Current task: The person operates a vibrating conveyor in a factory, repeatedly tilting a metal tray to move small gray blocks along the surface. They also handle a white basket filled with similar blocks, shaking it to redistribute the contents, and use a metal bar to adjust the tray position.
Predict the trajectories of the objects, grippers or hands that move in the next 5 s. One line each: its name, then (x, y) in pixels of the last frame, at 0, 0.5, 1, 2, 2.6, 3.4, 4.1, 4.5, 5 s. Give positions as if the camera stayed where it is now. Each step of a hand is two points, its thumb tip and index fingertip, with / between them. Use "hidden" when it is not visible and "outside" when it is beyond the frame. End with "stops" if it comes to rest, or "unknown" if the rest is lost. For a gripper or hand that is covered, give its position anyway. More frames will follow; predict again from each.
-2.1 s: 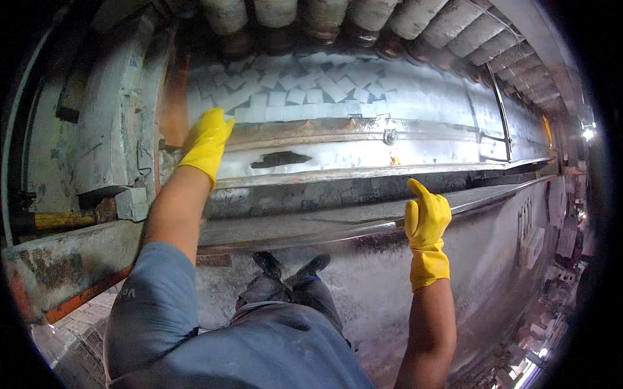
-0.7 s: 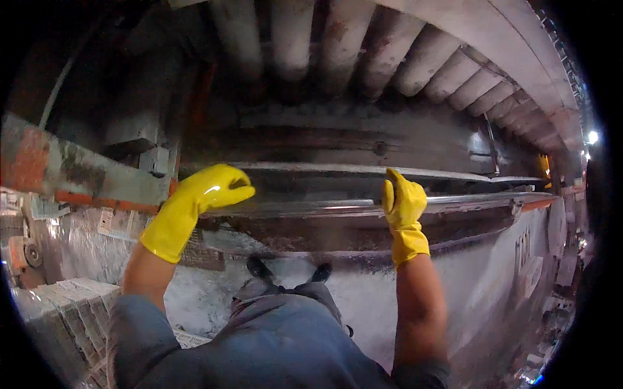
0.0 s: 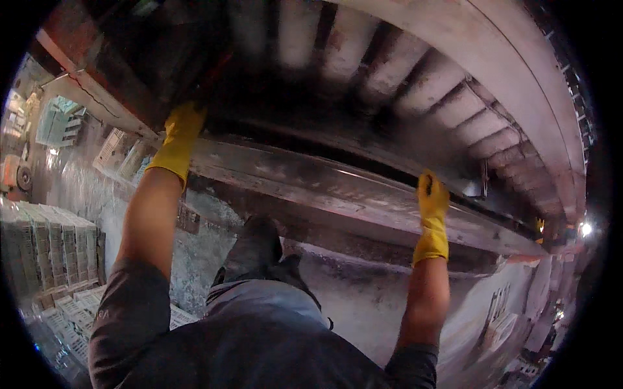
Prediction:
long steel guard panel: (414, 209) (408, 209) (414, 208) (427, 217) stops
left hand: (205, 110)/(194, 106) (205, 105)/(194, 104) (209, 107)/(197, 105) (220, 115)/(208, 112) (207, 113)/(197, 111) (206, 114)/(195, 110) (214, 115)/(201, 112) (217, 114)/(204, 111) (211, 108)/(199, 106)
right hand: (420, 177)/(426, 170) (425, 175)/(436, 173) (423, 179)/(433, 180) (428, 186)/(439, 184) (427, 184)/(439, 183) (426, 185)/(438, 184) (430, 186)/(440, 185) (432, 186)/(442, 184) (428, 176)/(439, 176)

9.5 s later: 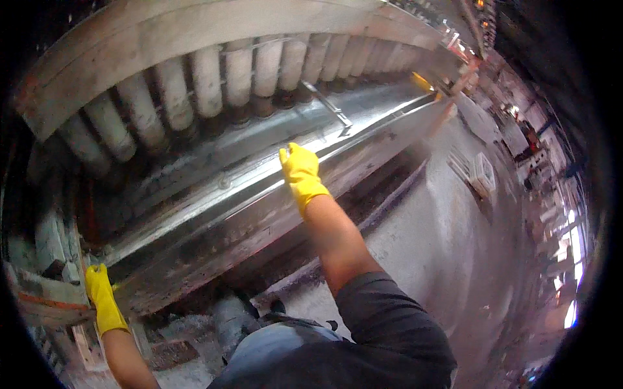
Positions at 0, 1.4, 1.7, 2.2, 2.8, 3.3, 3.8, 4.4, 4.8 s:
left hand: (101, 263)/(96, 266) (96, 258)/(91, 256) (98, 256)/(93, 253) (272, 174)/(258, 153) (374, 134)/(378, 114) (401, 123)/(405, 108) (393, 119)/(394, 104) (389, 117)/(390, 107) (422, 158)/(417, 159)
right hand: (280, 151)/(290, 146) (339, 341)/(339, 334) (350, 347)/(349, 349) (391, 322)/(388, 325) (419, 303)/(416, 306) (433, 267)/(430, 269) (458, 226)/(457, 228) (461, 202)/(460, 206) (464, 194)/(462, 198)

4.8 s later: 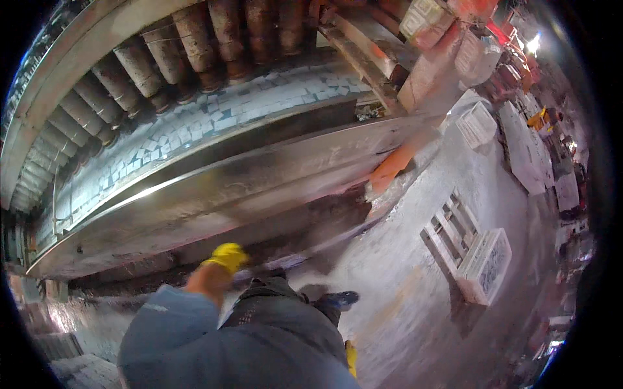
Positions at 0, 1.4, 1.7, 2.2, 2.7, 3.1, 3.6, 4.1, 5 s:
pile of small gray square tiles: hidden (401, 67) (401, 67) (401, 67) (399, 60) (405, 61) (409, 68) (411, 63) (427, 50)
left hand: (241, 260)/(237, 258) (425, 125)/(417, 113) (412, 93)/(401, 80) (394, 82)/(382, 80) (401, 81)/(390, 76) (403, 76)/(392, 73) (400, 72)/(391, 71) (385, 75)/(378, 79) (405, 72)/(405, 72)
right hand: (348, 337)/(343, 340) (462, 246)/(458, 249) (474, 175)/(471, 177) (432, 95)/(430, 98) (426, 83)/(422, 84) (391, 54)/(383, 47) (373, 57)/(364, 52) (373, 60)/(363, 55) (397, 62)/(391, 56)

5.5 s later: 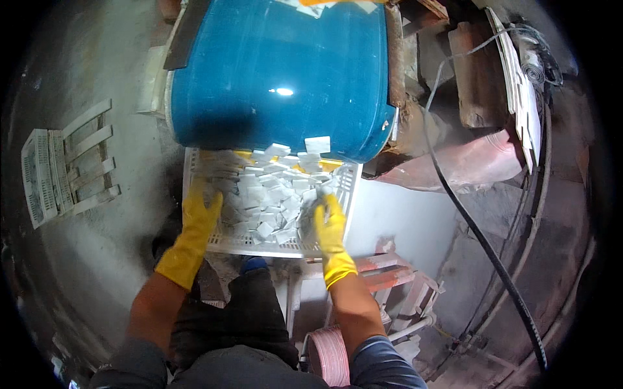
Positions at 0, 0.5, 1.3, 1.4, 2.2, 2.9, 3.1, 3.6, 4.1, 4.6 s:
white perforated plastic basket: (271, 204) (271, 204) (271, 204) (271, 204) (271, 204) (272, 200) (272, 201) (259, 190) (231, 216) (253, 225)
flat yellow board: (290, 163) (272, 196) (351, 272) (361, 281) outside (361, 374) hidden hidden hidden hidden
pile of small gray square tiles: (273, 199) (273, 199) (273, 199) (273, 199) (273, 199) (271, 193) (269, 186) (252, 187) (230, 217) (251, 216)
left hand: (220, 196)/(209, 174) (208, 212)/(200, 177) (258, 273)/(266, 240) (264, 274)/(275, 243) (125, 242)/(120, 226) (195, 214)/(187, 209) (190, 214)/(184, 210) (199, 200)/(193, 199) (180, 232)/(176, 230) (201, 226)/(197, 223)
right hand: (321, 208)/(327, 194) (340, 218)/(345, 199) (395, 312)/(405, 295) (400, 326)/(411, 311) (318, 383)/(308, 375) (345, 205)/(352, 202) (350, 188)/(351, 189) (358, 197)/(361, 193) (345, 205)/(348, 195) (357, 204)/(363, 189)

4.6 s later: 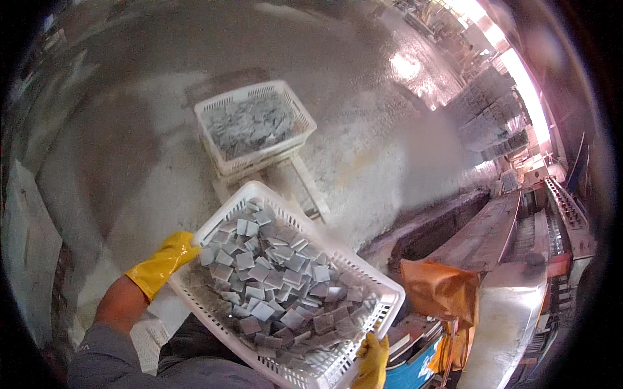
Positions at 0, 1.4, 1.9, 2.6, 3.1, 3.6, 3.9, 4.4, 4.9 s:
white perforated plastic basket: (287, 290) (246, 203) (249, 213) (248, 240) (239, 263) (271, 287) (238, 279) outside hidden
pile of small gray square tiles: (277, 284) (207, 193) (215, 213) (216, 220) stops
left hand: (199, 249)/(194, 243) (184, 278)/(206, 254) (185, 287)/(197, 282) (159, 282)/(161, 276) (182, 313)/(182, 311) (179, 323)/(181, 319) (181, 332)/(185, 328) (206, 374)/(211, 372) outside
right hand: (365, 335)/(374, 326) (322, 172)/(341, 179) (348, 152)/(347, 162) (376, 128)/(387, 128) (345, 168)/(348, 169) (387, 176)/(387, 173) (345, 188)/(350, 190) outside outside

